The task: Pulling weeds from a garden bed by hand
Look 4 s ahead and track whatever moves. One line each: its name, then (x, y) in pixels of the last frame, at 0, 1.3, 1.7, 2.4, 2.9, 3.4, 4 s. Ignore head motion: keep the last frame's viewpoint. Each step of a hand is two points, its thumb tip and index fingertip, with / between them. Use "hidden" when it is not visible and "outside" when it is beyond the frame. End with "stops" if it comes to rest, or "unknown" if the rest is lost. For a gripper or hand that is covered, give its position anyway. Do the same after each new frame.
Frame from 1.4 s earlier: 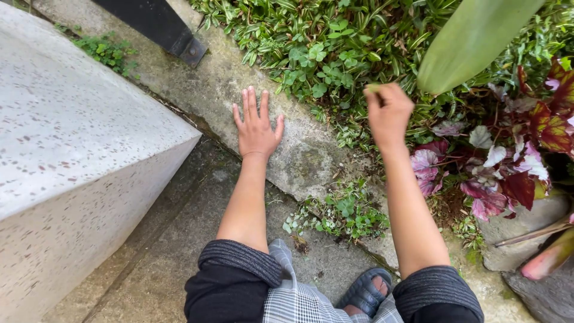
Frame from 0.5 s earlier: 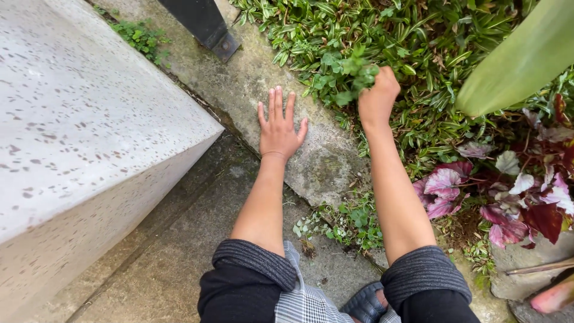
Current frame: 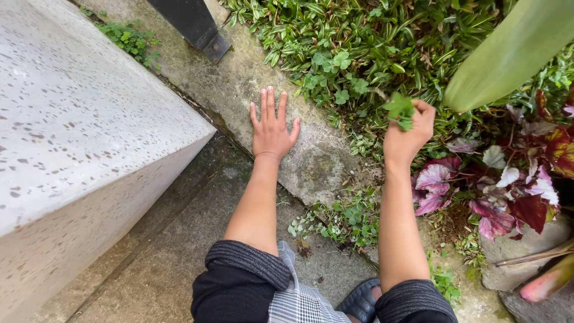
clover weed clump: hidden (377, 77) (381, 54) hidden hidden hidden hidden
right hand: (400, 102)/(396, 103) (369, 98)/(372, 88) (370, 74)/(367, 73) (371, 160)/(381, 145) (347, 99)/(351, 100) (342, 109)/(346, 98) (374, 66)/(375, 66)

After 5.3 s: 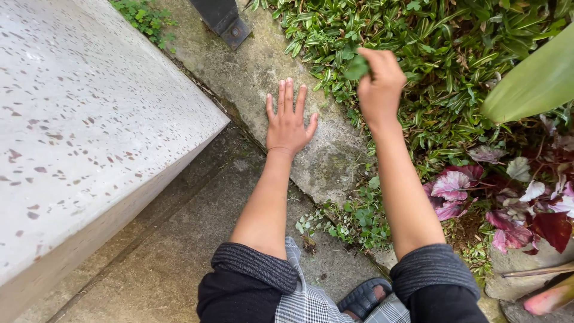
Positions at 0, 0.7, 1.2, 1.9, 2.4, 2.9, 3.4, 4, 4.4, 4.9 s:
round-leaved clover sprig: (356, 67) (388, 73) hidden hidden hidden hidden hidden hidden hidden hidden
right hand: (370, 67)/(361, 52) (397, 75)/(392, 63) (370, 13)/outside (374, 3)/outside (387, 36)/(381, 41) (418, 224)/(414, 227) (382, 184)/(392, 198) (348, 33)/(346, 36) (326, 42)/(324, 36) (351, 45)/(349, 48)

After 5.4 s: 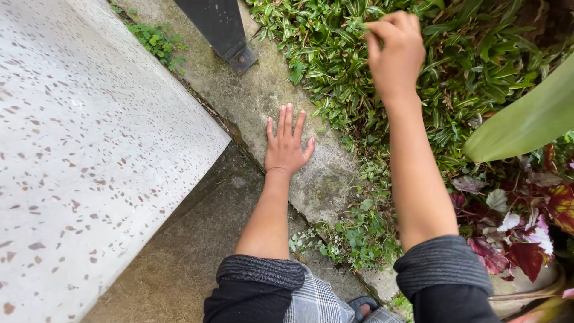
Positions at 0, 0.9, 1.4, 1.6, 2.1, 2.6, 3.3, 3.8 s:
green weed tuft: hidden hidden hidden hidden hidden hidden (331, 0) (334, 84)
right hand: (367, 30)/(366, 27) (325, 15)/(324, 22) outside/(345, 5) (350, 2)/(338, 6) (352, 36)/(345, 37) (350, 21)/(346, 20) (328, 1)/outside (330, 104)/(325, 99)

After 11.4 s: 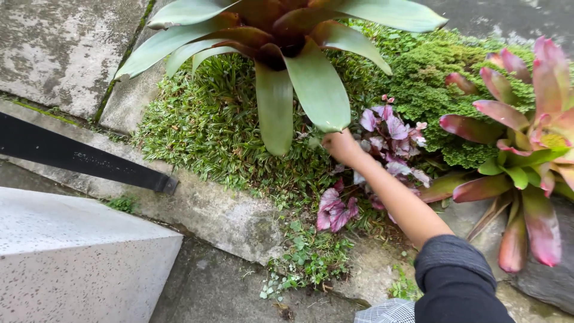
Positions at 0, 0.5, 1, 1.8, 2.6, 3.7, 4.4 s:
right hand: (322, 145)/(320, 145) (341, 252)/(340, 258) (357, 282)/(340, 255) (360, 106)/(361, 95) (394, 70)/(392, 67) (350, 83)/(346, 79) (351, 81)/(344, 71)

